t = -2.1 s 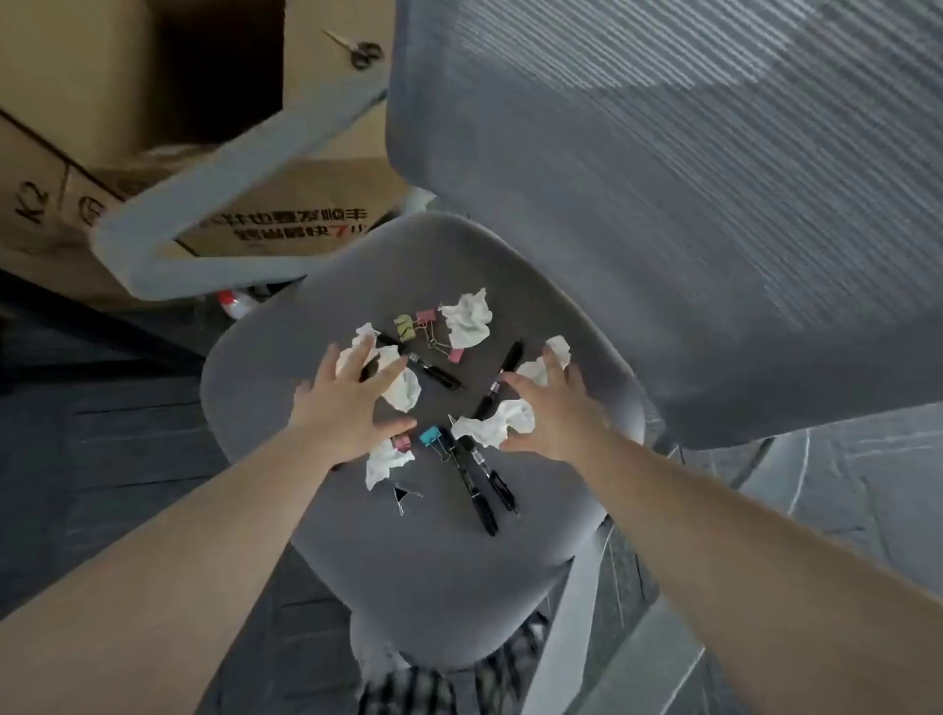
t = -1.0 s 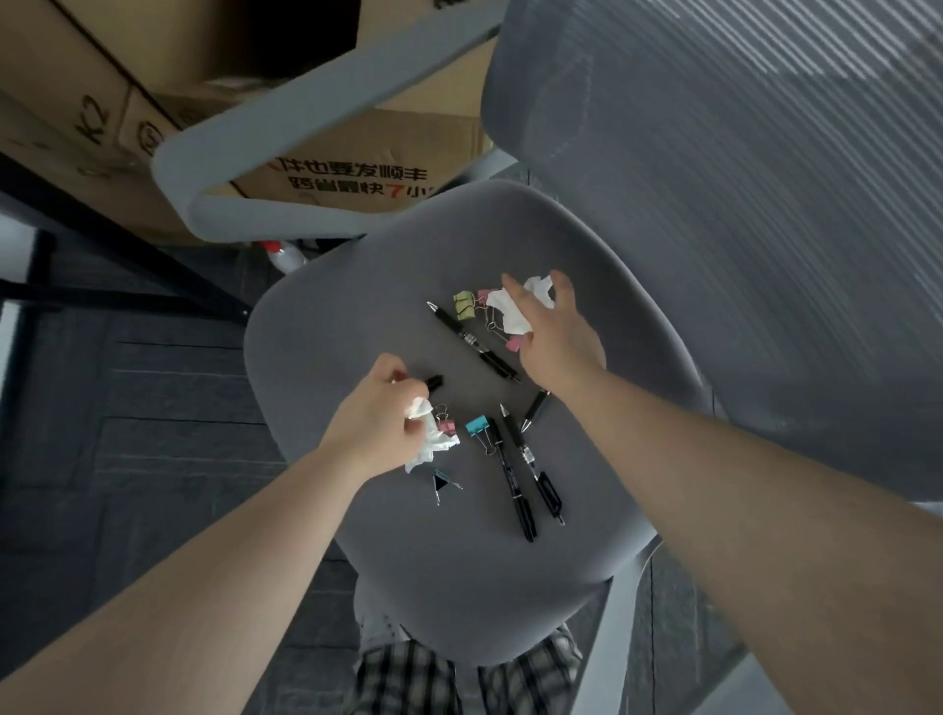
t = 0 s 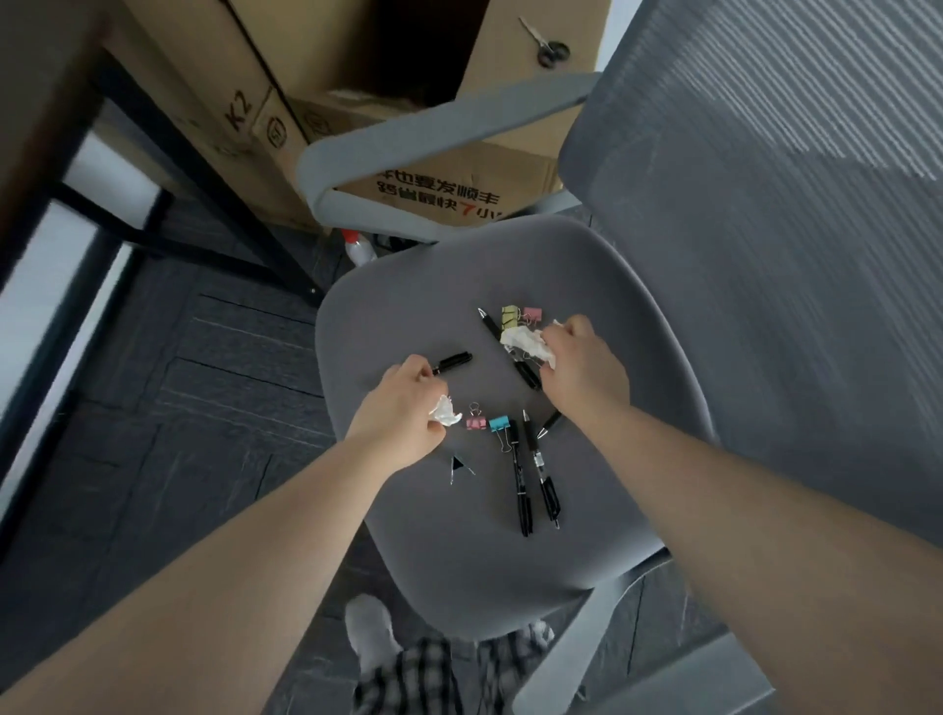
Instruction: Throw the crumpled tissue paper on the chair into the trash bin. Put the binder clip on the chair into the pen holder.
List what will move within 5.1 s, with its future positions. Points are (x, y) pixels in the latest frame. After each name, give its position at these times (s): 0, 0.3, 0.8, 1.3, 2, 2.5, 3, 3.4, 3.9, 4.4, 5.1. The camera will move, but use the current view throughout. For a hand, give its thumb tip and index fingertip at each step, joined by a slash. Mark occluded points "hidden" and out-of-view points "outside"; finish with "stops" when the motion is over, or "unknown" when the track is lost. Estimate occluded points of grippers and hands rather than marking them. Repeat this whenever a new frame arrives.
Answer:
crumpled white tissues: (443, 411) (381, 452) outside outside outside outside outside hidden hidden hidden hidden
crumpled white tissues: (526, 343) (457, 380) outside outside outside outside outside hidden hidden hidden hidden
left hand: (431, 416)/(436, 397) (364, 457)/(369, 434) outside outside outside outside outside outside outside outside outside
right hand: (549, 361)/(546, 337) (491, 399)/(482, 374) outside outside outside outside outside outside outside outside outside

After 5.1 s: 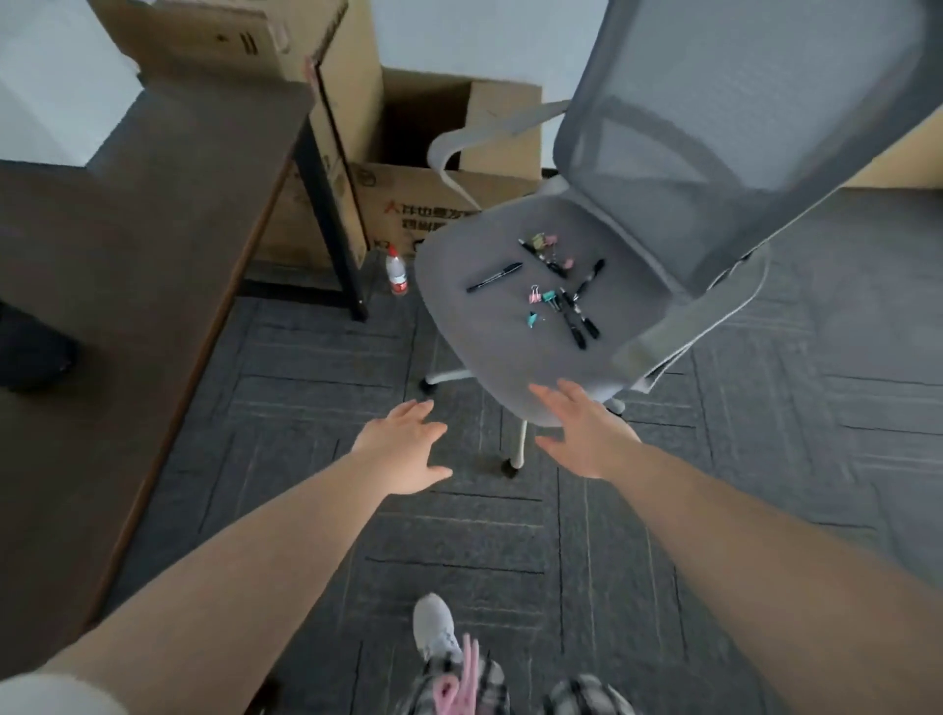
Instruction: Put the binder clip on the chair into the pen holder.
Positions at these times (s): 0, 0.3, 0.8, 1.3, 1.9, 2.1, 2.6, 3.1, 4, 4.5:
yellow and pink binder clips: (545, 243) (545, 243) (545, 243) (545, 243) (545, 243) (545, 243) (542, 246) (529, 248) (539, 233) (545, 222)
left hand: (452, 465)/(445, 416) (491, 361)/(494, 317) (537, 309)/(540, 267) (537, 313)/(546, 295) (524, 292)/(536, 285) (539, 283)/(533, 285) (549, 289)/(544, 288) (537, 296)/(543, 288) (517, 275)/(519, 268) (504, 224)/(502, 217)
right hand: (539, 433)/(534, 379) (567, 351)/(560, 309) (586, 280)/(579, 259) (574, 264)/(569, 247) (576, 268)/(577, 264) (564, 264)/(576, 265) (554, 234)/(554, 234) (533, 237)/(537, 234) (558, 245)/(558, 251) (554, 202)/(555, 213)

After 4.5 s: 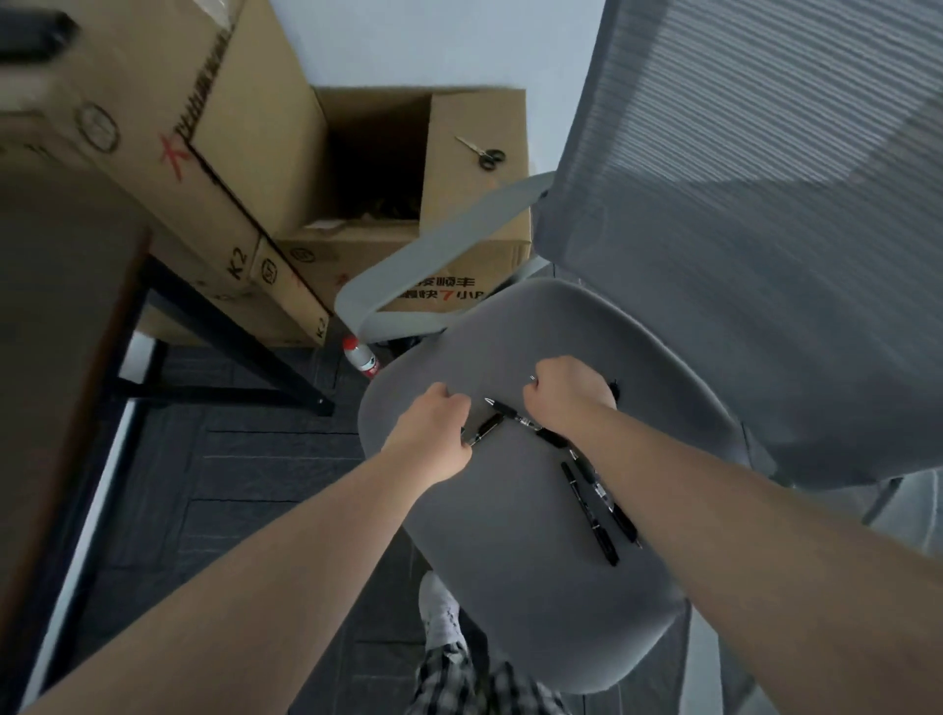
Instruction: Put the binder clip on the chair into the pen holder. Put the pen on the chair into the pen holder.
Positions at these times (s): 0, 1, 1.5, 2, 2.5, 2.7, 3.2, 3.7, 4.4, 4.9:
yellow and pink binder clips: (532, 380) outside outside outside outside outside hidden hidden hidden hidden
left hand: (458, 435)/(454, 426) outside outside outside outside outside outside outside (452, 473)/(443, 404) (494, 462)/(475, 427)
right hand: (540, 380)/(543, 390) outside outside outside outside outside outside outside (560, 477)/(559, 440) (592, 505)/(602, 486)

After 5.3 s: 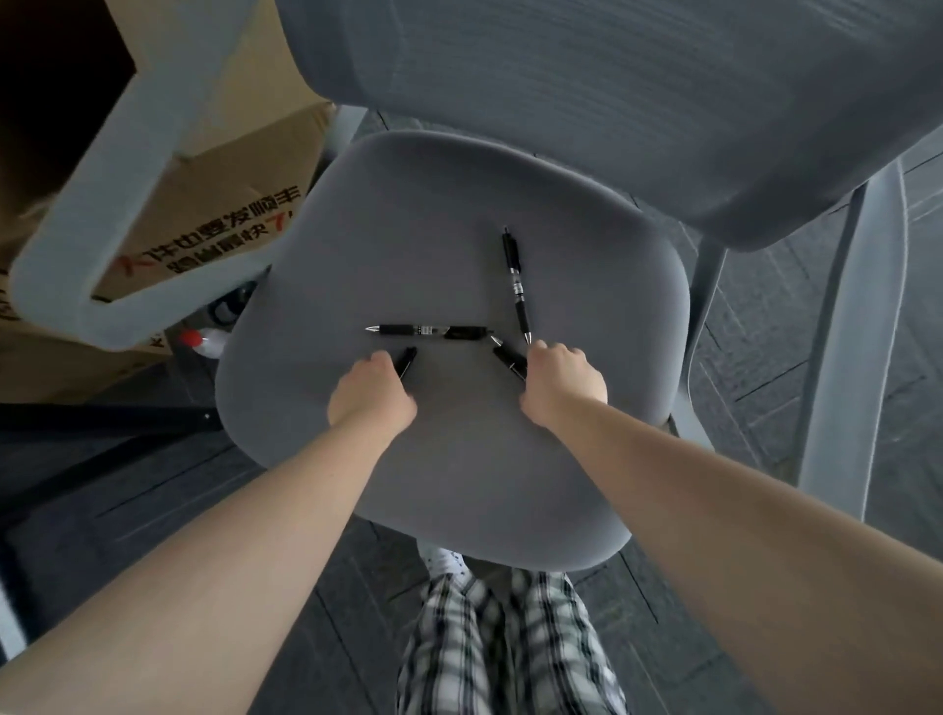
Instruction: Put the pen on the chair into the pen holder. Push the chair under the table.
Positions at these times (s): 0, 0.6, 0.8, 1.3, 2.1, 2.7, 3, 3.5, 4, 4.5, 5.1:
pair of black pens: (404, 364) (447, 326) (459, 330) (424, 318) (142, 380) outside hidden hidden hidden hidden hidden
bunch of three black pens: (514, 363) (513, 276) (506, 266) (504, 291) (313, 332) outside hidden hidden hidden hidden hidden
left hand: (398, 393)/(380, 376) (443, 346)/(431, 311) (443, 342)/(441, 314) (397, 344)/(402, 330) (52, 511)/(33, 511) unknown
right hand: (543, 393)/(539, 363) (530, 301)/(532, 290) (513, 302)/(524, 279) (528, 320)/(526, 307) (372, 341)/(382, 349) outside unknown

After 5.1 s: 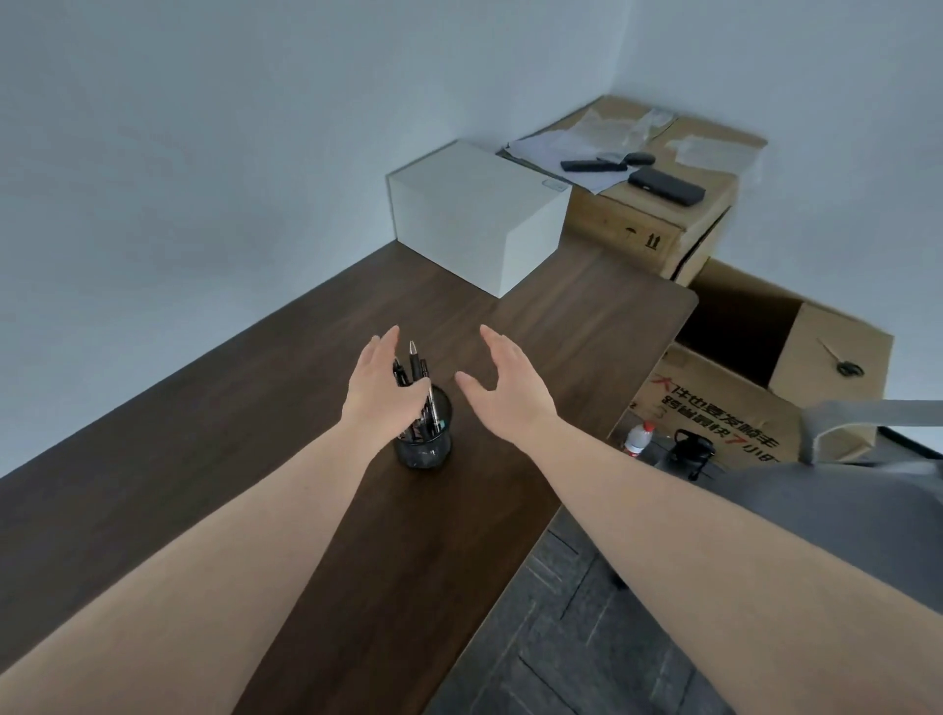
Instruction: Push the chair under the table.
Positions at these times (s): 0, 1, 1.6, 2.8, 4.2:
gray mesh office chair: (855, 531) (855, 531) (855, 531) outside outside
left hand: (425, 377)/(394, 321) outside outside outside outside
right hand: (459, 369)/(484, 319) outside outside outside outside

